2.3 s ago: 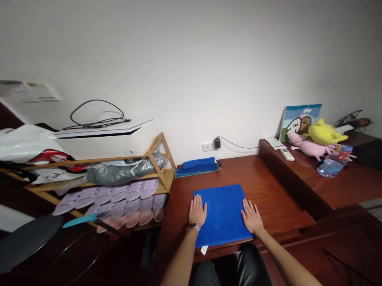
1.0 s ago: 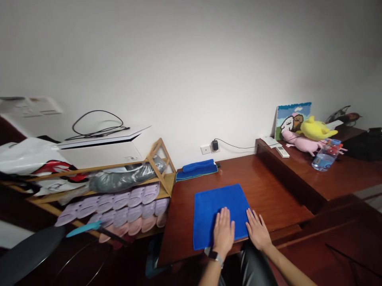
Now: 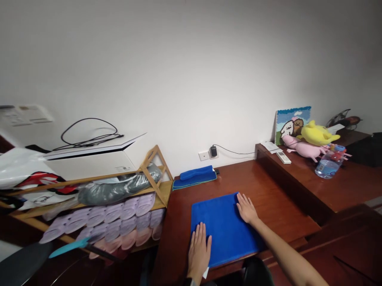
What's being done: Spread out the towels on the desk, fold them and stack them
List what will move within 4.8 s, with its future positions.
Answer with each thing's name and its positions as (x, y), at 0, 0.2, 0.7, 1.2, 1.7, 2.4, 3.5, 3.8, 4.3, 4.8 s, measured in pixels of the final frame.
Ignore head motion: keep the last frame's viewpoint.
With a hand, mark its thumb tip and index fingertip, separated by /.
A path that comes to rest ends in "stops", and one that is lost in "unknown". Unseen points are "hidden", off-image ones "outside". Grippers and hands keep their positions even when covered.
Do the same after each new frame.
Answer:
left hand: (209, 237)/(205, 222) (215, 230)/(212, 216) (222, 205)/(217, 197) (203, 209)/(198, 201) (219, 210)/(217, 200) (199, 223)/(195, 213) (201, 240)/(196, 227) (202, 239)/(197, 226) (220, 230)/(217, 217) (202, 228)/(197, 217)
right hand: (238, 204)/(238, 195) (235, 201)/(235, 193) (236, 201)/(235, 193) (237, 203)/(238, 195) (239, 211)/(239, 201) (240, 213)/(240, 203) (245, 223)/(245, 212) (248, 236)/(246, 222) stops

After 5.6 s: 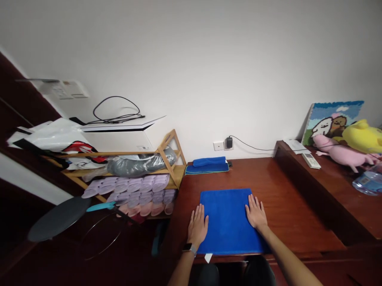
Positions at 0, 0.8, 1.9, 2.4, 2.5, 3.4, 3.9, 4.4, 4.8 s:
small square blue towel: (230, 220) (230, 220) (230, 220) (230, 220) (230, 220) (246, 204) (264, 177) (261, 171) (261, 172)
left hand: (206, 215)/(204, 203) (210, 203)/(207, 194) (232, 198)/(230, 189) (205, 197)/(203, 189) (204, 197)/(203, 189) (187, 202)/(187, 196) stops
right hand: (247, 205)/(249, 196) (247, 205)/(249, 196) (246, 197)/(247, 188) (246, 197)/(246, 189) (246, 197)/(246, 188) (243, 205)/(245, 194) (260, 178)/(262, 172) (252, 179)/(253, 173) (223, 167)/(221, 167)

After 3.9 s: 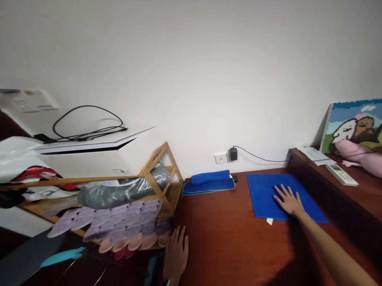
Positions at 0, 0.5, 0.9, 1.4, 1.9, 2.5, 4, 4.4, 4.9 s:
small square blue towel: (281, 196) (276, 189) stops
long blue towel: (210, 176) (210, 176) (210, 176) (209, 179) (203, 172) outside outside outside outside
left hand: (185, 238)/(185, 227) (185, 238)/(185, 227) (185, 240)/(184, 229) (184, 243)/(184, 230) (183, 241)/(184, 229) (241, 258)/(242, 242) outside unknown
right hand: (275, 198)/(276, 188) (266, 198)/(265, 190) (228, 185)/(226, 184) (218, 182)/(219, 179) (215, 163)/(210, 160) (254, 224)/(247, 223) outside outside outside

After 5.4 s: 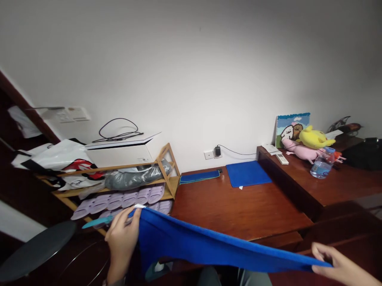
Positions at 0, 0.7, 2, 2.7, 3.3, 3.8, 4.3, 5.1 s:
long blue towel: (218, 249) (218, 184) (227, 217) stops
left hand: (138, 208)/(137, 207) (151, 198)/(152, 195) (173, 260)/(176, 253) (187, 207)/(187, 201) (187, 209)/(185, 202) (187, 209)/(185, 201) stops

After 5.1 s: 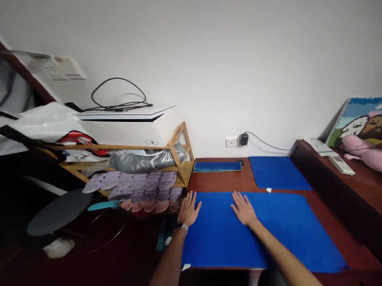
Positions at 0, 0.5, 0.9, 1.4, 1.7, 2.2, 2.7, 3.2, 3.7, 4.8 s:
right hand: (232, 205)/(233, 194) (295, 203)/(298, 195) (295, 203)/(297, 195) (217, 208)/(217, 197) (272, 203)/(273, 193) (295, 203)/(296, 193) (226, 217)/(223, 204) (297, 206)/(298, 194) unknown

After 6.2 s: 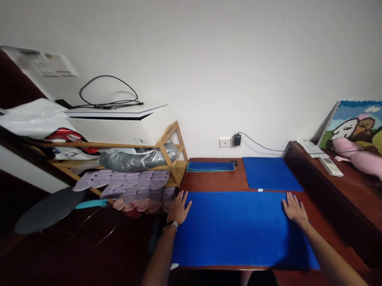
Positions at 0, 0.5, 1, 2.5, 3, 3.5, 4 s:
left hand: (190, 202)/(187, 192) (190, 202)/(187, 192) (190, 202)/(187, 192) (193, 237)/(195, 222) (190, 235)/(193, 221) (190, 235)/(193, 221) (195, 204)/(196, 195)
right hand: (284, 200)/(288, 194) (204, 209)/(208, 198) (289, 204)/(293, 197) (309, 239)/(308, 224) (247, 227)/(246, 212) (291, 226)/(291, 213) (299, 227)/(299, 215)

